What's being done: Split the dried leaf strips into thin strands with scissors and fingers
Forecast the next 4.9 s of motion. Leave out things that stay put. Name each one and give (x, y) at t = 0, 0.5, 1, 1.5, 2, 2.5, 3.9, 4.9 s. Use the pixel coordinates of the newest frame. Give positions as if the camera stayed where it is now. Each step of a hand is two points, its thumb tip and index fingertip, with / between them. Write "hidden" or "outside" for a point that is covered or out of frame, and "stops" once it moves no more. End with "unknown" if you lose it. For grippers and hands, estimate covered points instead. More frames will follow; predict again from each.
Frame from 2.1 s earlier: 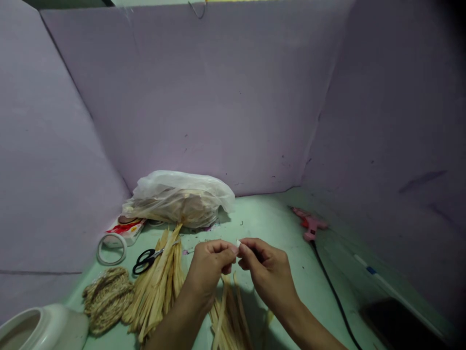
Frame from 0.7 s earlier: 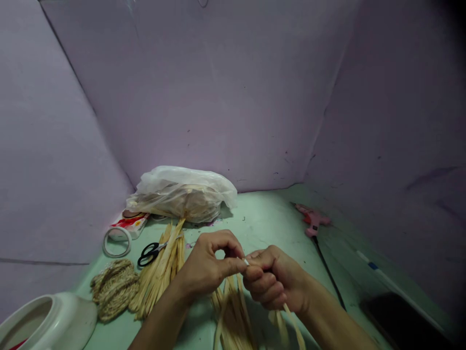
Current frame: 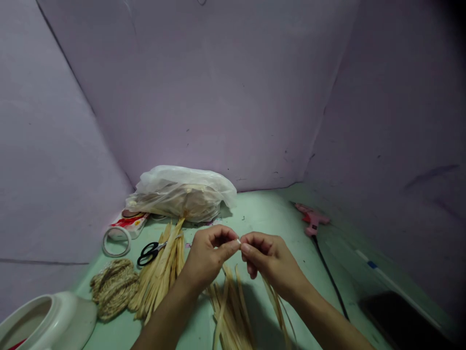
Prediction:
small bunch of dried leaf strips: (272, 294) (274, 293) (261, 282) (232, 287) (238, 293) (235, 280) (239, 285) (240, 287)
left hand: (240, 244)/(237, 246) (236, 244)/(235, 255) (239, 240)/(238, 248) (243, 247)/(238, 255) (239, 254)/(238, 259) (235, 240)/(236, 251) (242, 247)/(239, 253) (245, 247)/(242, 252)
right hand: (239, 245)/(241, 254) (238, 252)/(241, 263) (237, 242)/(238, 254) (241, 243)/(240, 249) (240, 248)/(240, 254) (239, 240)/(234, 246) (243, 246)/(242, 252) (248, 243)/(246, 248)

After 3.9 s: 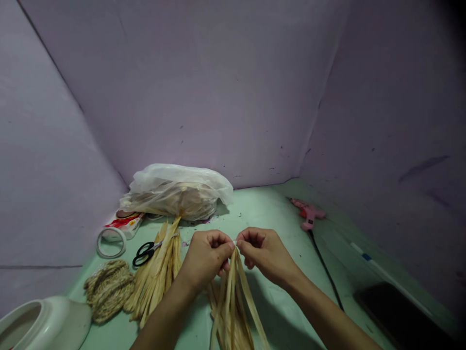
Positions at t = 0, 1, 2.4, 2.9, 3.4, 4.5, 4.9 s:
small bunch of dried leaf strips: (234, 282) (235, 284) (223, 305) (215, 284) (225, 284) (228, 329) (224, 287)
left hand: (237, 244)/(234, 251) (240, 244)/(237, 249) (228, 246)/(231, 254) (229, 245)/(223, 249) (237, 249)/(231, 256) (237, 253)/(240, 261) (241, 244)/(241, 261)
right hand: (238, 243)/(237, 249) (243, 240)/(241, 245) (236, 244)/(239, 254) (248, 233)/(248, 242) (250, 231)/(246, 229) (245, 247)/(242, 250) (242, 242)/(241, 243)

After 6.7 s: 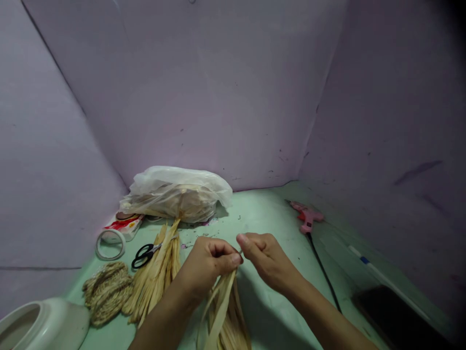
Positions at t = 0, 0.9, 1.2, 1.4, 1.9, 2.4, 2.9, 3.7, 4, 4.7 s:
small bunch of dried leaf strips: (224, 294) (228, 282) (234, 281) (222, 273) (178, 261) (233, 285) (235, 280) (233, 270) (235, 279) (235, 284)
left hand: (242, 258)/(235, 269) (233, 237)/(228, 246) (228, 236)/(223, 243) (216, 227)/(211, 235) (174, 220)/(172, 220) (235, 245)/(230, 252) (234, 248)/(231, 250) (234, 251)/(231, 249) (233, 248)/(231, 254) (235, 257)/(235, 257)
right hand: (242, 237)/(258, 260) (226, 254)/(230, 244) (229, 253)/(227, 240) (217, 266)/(216, 275) (240, 241)/(236, 244) (228, 256)/(229, 250) (231, 255)/(225, 251) (233, 245)/(231, 242) (233, 247)/(232, 245) (232, 259)/(230, 239)

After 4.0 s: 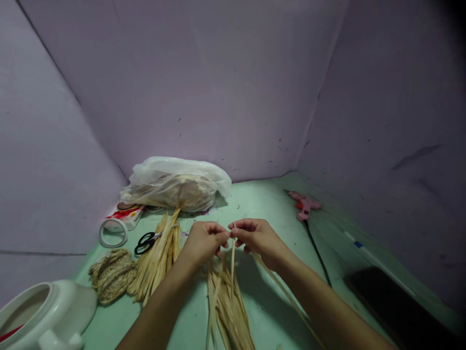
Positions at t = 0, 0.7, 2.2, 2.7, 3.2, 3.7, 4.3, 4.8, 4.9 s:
small bunch of dried leaf strips: (233, 261) (232, 265) (220, 253) (231, 259) (238, 254) (232, 252) (232, 252) (221, 261) (220, 263)
left hand: (231, 233)/(229, 239) (233, 241)/(233, 241) (234, 231)/(227, 233) (231, 238)/(231, 237) (236, 240)/(242, 248) (234, 229)/(234, 231) (226, 235)/(227, 241) (224, 229)/(224, 234) (224, 228)/(222, 233)
right hand: (231, 232)/(230, 230) (230, 243)/(228, 225) (228, 232)/(225, 232) (230, 234)/(229, 236) (233, 228)/(234, 229) (231, 230)/(230, 230) (231, 235)/(231, 235) (228, 241)/(221, 243) (228, 244)/(218, 244)

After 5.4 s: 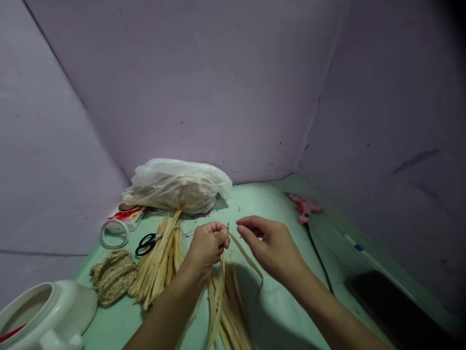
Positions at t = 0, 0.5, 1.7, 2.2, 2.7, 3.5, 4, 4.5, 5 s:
small bunch of dried leaf strips: (225, 261) (226, 262) (238, 251) (230, 258) (231, 257) (227, 257) (222, 263) (237, 255) (231, 250)
left hand: (231, 232)/(225, 235) (235, 232)/(229, 236) (228, 230)/(231, 233) (236, 237)/(236, 243) (223, 231)/(226, 236) (232, 231)/(228, 235) (234, 233)/(231, 221) (232, 238)/(236, 245) (223, 226)/(221, 217)
right hand: (238, 230)/(232, 232) (231, 231)/(228, 236) (232, 228)/(233, 239) (230, 235)/(231, 224) (231, 236)/(229, 242) (234, 226)/(233, 225) (229, 237)/(228, 247) (234, 228)/(232, 232) (232, 230)/(236, 238)

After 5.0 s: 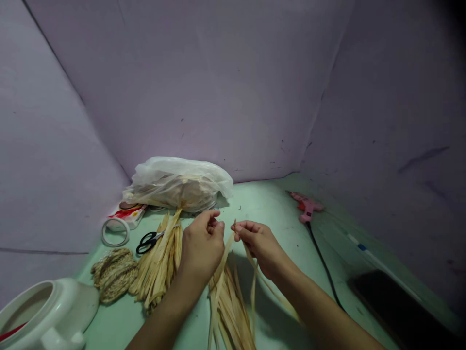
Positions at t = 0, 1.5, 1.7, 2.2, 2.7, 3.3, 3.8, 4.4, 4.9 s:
small bunch of dried leaf strips: (233, 249) (233, 253) (231, 255) (224, 259) (241, 254) (237, 249) (238, 245) (244, 240) (240, 241)
left hand: (224, 224)/(223, 215) (230, 233)/(230, 238) (225, 230)/(227, 237) (227, 233)/(227, 237) (243, 236)/(240, 243) (240, 231)/(233, 238) (241, 229)/(235, 235) (245, 224)/(241, 229) (245, 224)/(242, 226)
right hand: (234, 229)/(238, 237) (234, 233)/(238, 243) (233, 236)/(231, 244) (230, 245)/(228, 250) (239, 224)/(244, 233) (247, 219)/(243, 218) (237, 225)/(236, 226) (243, 221)/(241, 221) (241, 221)/(241, 226)

